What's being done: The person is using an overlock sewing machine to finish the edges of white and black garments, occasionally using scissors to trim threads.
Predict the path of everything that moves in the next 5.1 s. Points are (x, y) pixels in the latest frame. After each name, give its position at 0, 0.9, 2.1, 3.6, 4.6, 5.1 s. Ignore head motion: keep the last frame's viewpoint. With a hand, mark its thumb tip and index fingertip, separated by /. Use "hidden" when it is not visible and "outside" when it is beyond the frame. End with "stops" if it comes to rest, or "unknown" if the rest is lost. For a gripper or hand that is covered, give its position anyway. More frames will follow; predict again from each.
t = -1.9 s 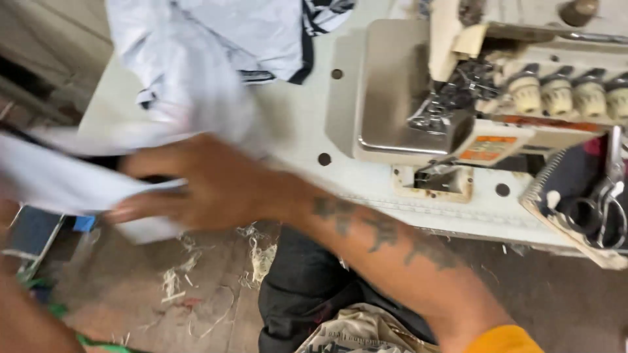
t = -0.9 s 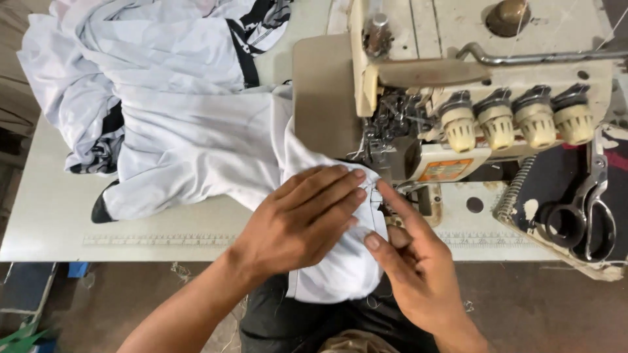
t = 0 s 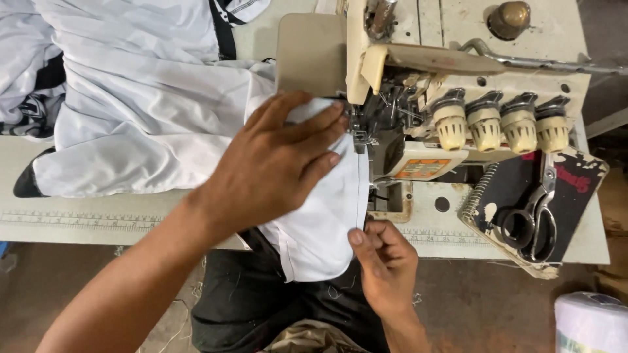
white jersey with black trim: (221, 147) (245, 192) (235, 167) (212, 143) (201, 128) (184, 139)
large metal scissors: (540, 201) (540, 201) (540, 201) (540, 201) (540, 201) (529, 208)
left hand: (335, 159)/(344, 116) (148, 231)/(154, 187) (167, 234)/(144, 135) (332, 217)/(334, 205) (317, 179)/(351, 165) (326, 196)/(316, 137)
right hand: (353, 234)/(357, 251) (349, 228)/(369, 245) (347, 226)/(357, 241) (350, 214)/(355, 210) (374, 184)/(404, 170) (539, 146)/(566, 133)

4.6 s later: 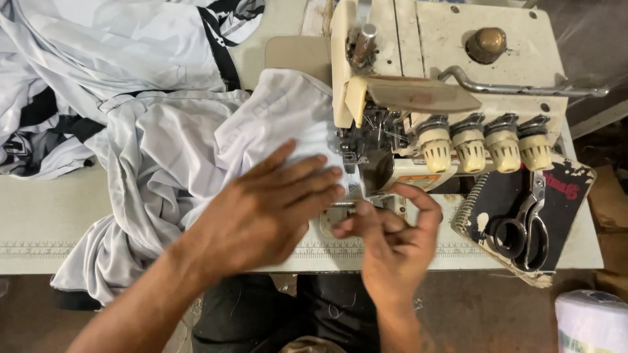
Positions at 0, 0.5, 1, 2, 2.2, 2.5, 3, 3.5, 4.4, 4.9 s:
white jersey with black trim: (191, 162) (174, 174) (205, 189) (165, 296) (148, 277) (101, 199) (161, 217) (179, 223) (235, 232) (235, 215)
large metal scissors: (530, 211) (523, 218) (488, 226) (308, 266) (260, 259) (288, 289) (366, 274) (376, 287) (383, 300) (384, 285)
left hand: (309, 210)/(342, 196) (318, 228)/(306, 171) (122, 152)/(86, 118) (174, 288)/(182, 269) (45, 253)/(58, 251) (227, 129)/(226, 109) (327, 218)/(334, 199) (327, 218)/(326, 176) (141, 275)/(190, 221) (158, 251)/(151, 177)
right hand: (366, 211)/(395, 196) (527, 158)/(553, 144) unknown

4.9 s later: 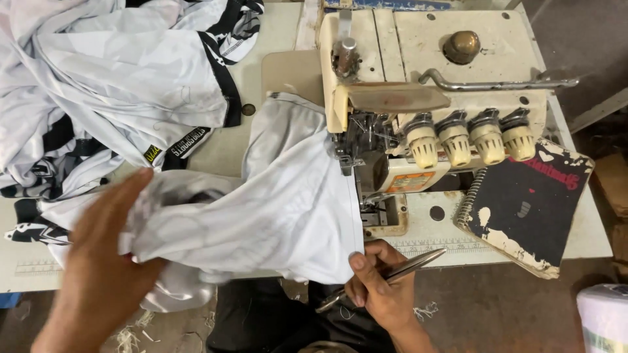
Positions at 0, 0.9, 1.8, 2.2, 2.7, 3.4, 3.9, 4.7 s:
white jersey with black trim: (240, 216) (213, 190) (214, 184) (196, 205) (205, 203) (204, 188) (163, 192) (185, 261)
large metal scissors: (388, 277) (382, 274) (380, 266) (367, 262) (381, 284) (386, 236) (410, 222) (325, 282)
left hand: (169, 251)/(161, 181) (190, 258)/(137, 175) (277, 253)/(222, 203) (337, 301)/(300, 228) (347, 264)/(330, 256) (327, 215)/(340, 199) (297, 185)/(307, 152) (210, 230)/(197, 190)
right hand: (353, 260)/(356, 271) (347, 259)/(353, 266) (347, 247)/(354, 252) (337, 237)/(345, 235) (350, 256)/(352, 251) (358, 203)/(374, 188) (406, 224)/(396, 239) (257, 310)/(252, 252)

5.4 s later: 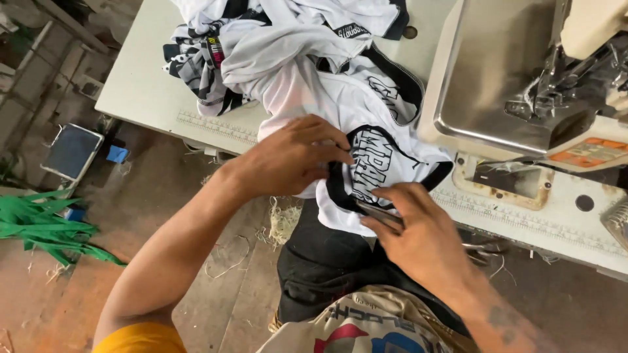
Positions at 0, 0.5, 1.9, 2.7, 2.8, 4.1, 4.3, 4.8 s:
white jersey with black trim: (304, 108) (327, 109) (393, 81) (394, 122) (400, 120) (379, 120) (386, 110) (397, 99)
large metal scissors: (417, 230) (449, 248) (544, 215) (500, 279) (496, 281) (512, 235) (502, 231) (506, 231)
left hand: (331, 175)/(354, 162) (348, 178)/(362, 159) (528, 136)/(539, 118) (357, 137)/(383, 73) (373, 121)/(404, 65) (326, 149)/(355, 117) (342, 116)/(332, 27) (330, 71)/(349, 42)
right hand: (364, 229)/(372, 196) (406, 242)/(411, 239) (507, 179)/(526, 133) (468, 247)/(462, 262) (467, 248)/(465, 261) (486, 204)/(488, 227) (478, 203)/(479, 216) (486, 204)/(489, 215)

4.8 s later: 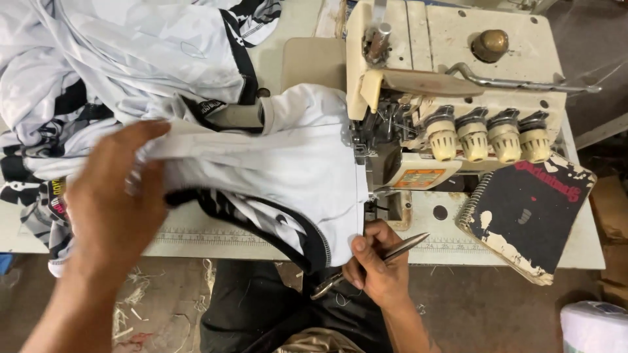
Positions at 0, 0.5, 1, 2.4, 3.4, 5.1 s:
white jersey with black trim: (240, 172) (238, 199) (239, 199) (283, 185) outside outside
large metal scissors: (378, 262) (379, 269) (376, 270) (386, 244) (425, 220) (202, 263)
left hand: (162, 161)/(169, 135) (187, 169)/(185, 141) (248, 194)/(233, 147) (307, 174)/(337, 172) (248, 258)/(205, 208) unknown
right hand: (356, 242)/(363, 250) (357, 250)/(363, 259) (353, 258)/(354, 258) (369, 217)/(356, 218) (332, 193)/(365, 192) (100, 305)/(179, 147)

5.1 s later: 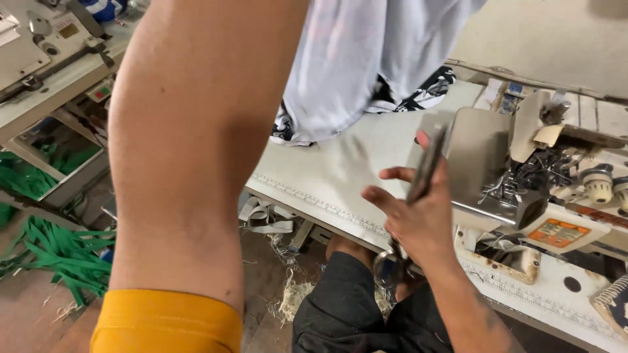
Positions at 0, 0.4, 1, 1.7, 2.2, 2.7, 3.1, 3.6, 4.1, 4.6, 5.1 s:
white jersey with black trim: hidden (354, 149) (314, 154) (314, 177) (334, 177) (366, 177) (353, 188) (377, 185) (396, 224) (419, 194) (419, 206)
large metal scissors: (414, 201) (497, 177) (429, 217) (382, 236) (413, 253) (459, 279) (494, 290) (530, 280) (521, 310) (514, 311) (516, 313)
right hand: (365, 196)/(420, 136) (464, 148)/(503, 130) (392, 205)/(397, 190) (344, 232)/(360, 207) unknown

